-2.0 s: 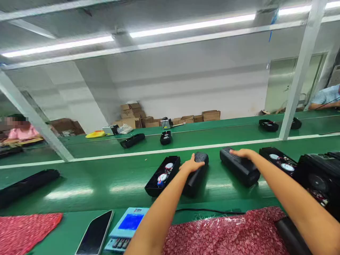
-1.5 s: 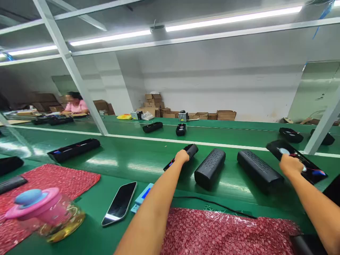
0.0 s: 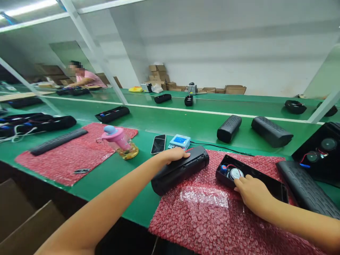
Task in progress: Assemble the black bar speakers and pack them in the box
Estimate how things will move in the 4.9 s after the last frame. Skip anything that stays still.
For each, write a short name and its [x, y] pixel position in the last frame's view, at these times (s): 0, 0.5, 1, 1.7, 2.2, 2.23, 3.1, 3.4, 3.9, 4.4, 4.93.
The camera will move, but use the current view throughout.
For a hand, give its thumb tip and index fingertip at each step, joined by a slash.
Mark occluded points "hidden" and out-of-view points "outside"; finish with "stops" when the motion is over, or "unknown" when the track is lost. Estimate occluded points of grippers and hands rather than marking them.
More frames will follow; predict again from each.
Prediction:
open black speaker base with drivers: [181, 170] [182, 170] [183, 171] [193, 164] [195, 169] [195, 169] [197, 168] [199, 169] [200, 168] [198, 172] [197, 172]
open black speaker base with drivers: [251, 183] [255, 168] [257, 169] [255, 184] [258, 198] [260, 198] [263, 198] [265, 198] [265, 203] [265, 207] [262, 202]
left hand: [191, 154]/[187, 158] [200, 159]/[188, 159] [200, 161]/[189, 161] [211, 163]/[198, 163] [212, 176]/[203, 177] [212, 176]/[204, 178] [200, 180]/[197, 178] [198, 182]/[197, 179] [194, 182]/[196, 180] [191, 186]/[195, 184] [191, 186]/[196, 185]
right hand: [238, 187]/[238, 188] [241, 152]/[247, 155] [236, 154]/[245, 160] [240, 197]/[250, 186] [295, 210]/[288, 194] [302, 208]/[298, 190] [266, 217]/[263, 211] [272, 216]/[266, 212] unknown

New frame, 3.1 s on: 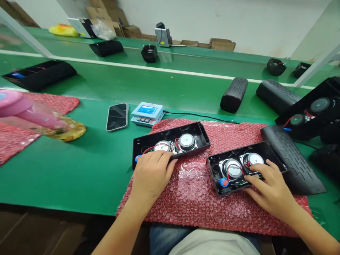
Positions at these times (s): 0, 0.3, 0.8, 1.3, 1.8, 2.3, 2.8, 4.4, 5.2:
black speaker grille cover: [292, 160] [292, 160] [292, 160] [292, 160] [292, 160] [292, 160] [292, 160] [292, 160] [309, 161]
left hand: [174, 158]/[171, 155] [172, 160]/[172, 157] [167, 161]/[170, 158] [164, 165]/[170, 163] [165, 165]/[171, 163] [164, 165]/[171, 163] [164, 166]/[171, 163] [166, 167]/[171, 164] [163, 168]/[170, 162]

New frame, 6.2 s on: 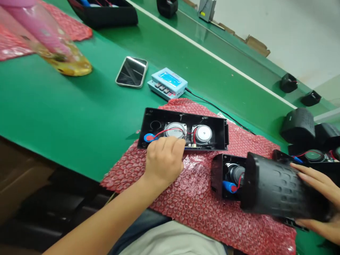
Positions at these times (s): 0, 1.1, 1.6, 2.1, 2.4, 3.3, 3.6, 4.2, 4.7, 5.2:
open black speaker base with drivers: [184, 130] [185, 129] [185, 129] [185, 129] [185, 129] [191, 132] [187, 147] [184, 145] [181, 143] [182, 142]
open black speaker base with drivers: [236, 181] [257, 192] [256, 194] [242, 195] [248, 195] [243, 185] stops
black speaker grille cover: [284, 188] [261, 181] [260, 182] [245, 183] [251, 183] [247, 179] stops
black speaker grille cover: hidden hidden hidden [291, 179] [291, 179] [215, 142] [178, 124] [175, 124] [167, 126] [171, 127]
left hand: [177, 148]/[184, 144] [233, 207]/[226, 162] [233, 206]/[226, 161] [227, 197]/[227, 160] [227, 199]/[225, 160] [161, 147]/[146, 125] [159, 152]/[146, 130] [161, 150]/[144, 126] [161, 149]/[139, 119] [161, 149]/[139, 119]
right hand: [297, 206]/[298, 176] [276, 201]/[268, 168] [274, 200]/[267, 168] [265, 178]/[258, 147] [312, 165]/[306, 160] unknown

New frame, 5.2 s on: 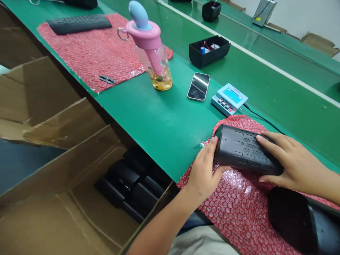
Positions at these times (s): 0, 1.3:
open black speaker base with drivers: [247, 163] [252, 155]
black speaker grille cover: [249, 150] [255, 146]
left hand: [228, 165]/[217, 136] [244, 166]/[262, 135]

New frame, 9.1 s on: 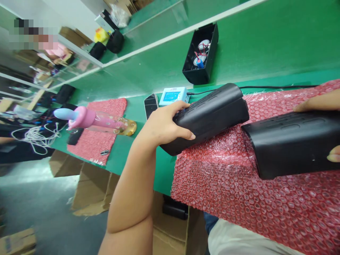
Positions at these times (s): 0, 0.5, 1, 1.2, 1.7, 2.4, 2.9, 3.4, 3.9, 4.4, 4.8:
open black speaker base with drivers: [206, 130] [197, 132] [196, 133] [195, 133] [199, 131] [197, 135] [197, 131] [198, 130] [198, 129] [201, 129] [202, 131]
open black speaker base with drivers: hidden [302, 157] [306, 158] [307, 157] [328, 181] [315, 28] outside stops
black speaker grille cover: hidden [299, 143] [303, 142] [305, 143] [329, 166] [322, 9] outside stops
black speaker grille cover: [203, 116] [194, 120] [193, 121] [192, 122] [196, 120] [192, 123] [192, 121] [194, 121] [194, 119] [197, 119] [198, 121]
open black speaker base with drivers: [201, 54] [201, 54] [201, 54] [201, 54] [201, 54] [201, 54] [217, 26] [245, 11] hidden hidden hidden
left hand: [193, 134]/[190, 109] [193, 127]/[189, 107] unknown

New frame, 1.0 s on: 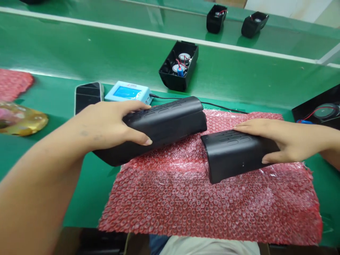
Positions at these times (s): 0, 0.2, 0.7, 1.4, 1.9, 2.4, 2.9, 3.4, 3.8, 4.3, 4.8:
open black speaker base with drivers: [153, 141] [152, 141] [157, 138] [154, 142] [154, 138] [155, 138] [156, 136] [159, 136] [160, 139] [167, 141] [167, 142]
open black speaker base with drivers: [243, 164] [244, 164] [254, 180] [249, 80] [267, 83] stops
black speaker grille cover: [242, 152] [243, 153] [254, 169] [252, 71] [270, 75] stops
black speaker grille cover: [151, 127] [150, 128] [155, 126] [149, 129] [150, 127] [152, 127] [153, 125] [156, 125] [157, 127] [165, 129] [167, 131]
open black speaker base with drivers: [179, 65] [179, 65] [179, 65] [179, 65] [190, 57] [210, 57] [243, 49] hidden [251, 242] [263, 205] [267, 203]
right hand: [260, 158]/[234, 135] [261, 161]/[236, 135] [270, 178]/[239, 168] [247, 68]/[261, 39] [207, 80]/[205, 72] [202, 68]/[209, 67] [231, 52]/[237, 71] [250, 129]/[256, 146] [212, 186]/[222, 183] [221, 210]/[226, 198] [226, 211]/[225, 195]

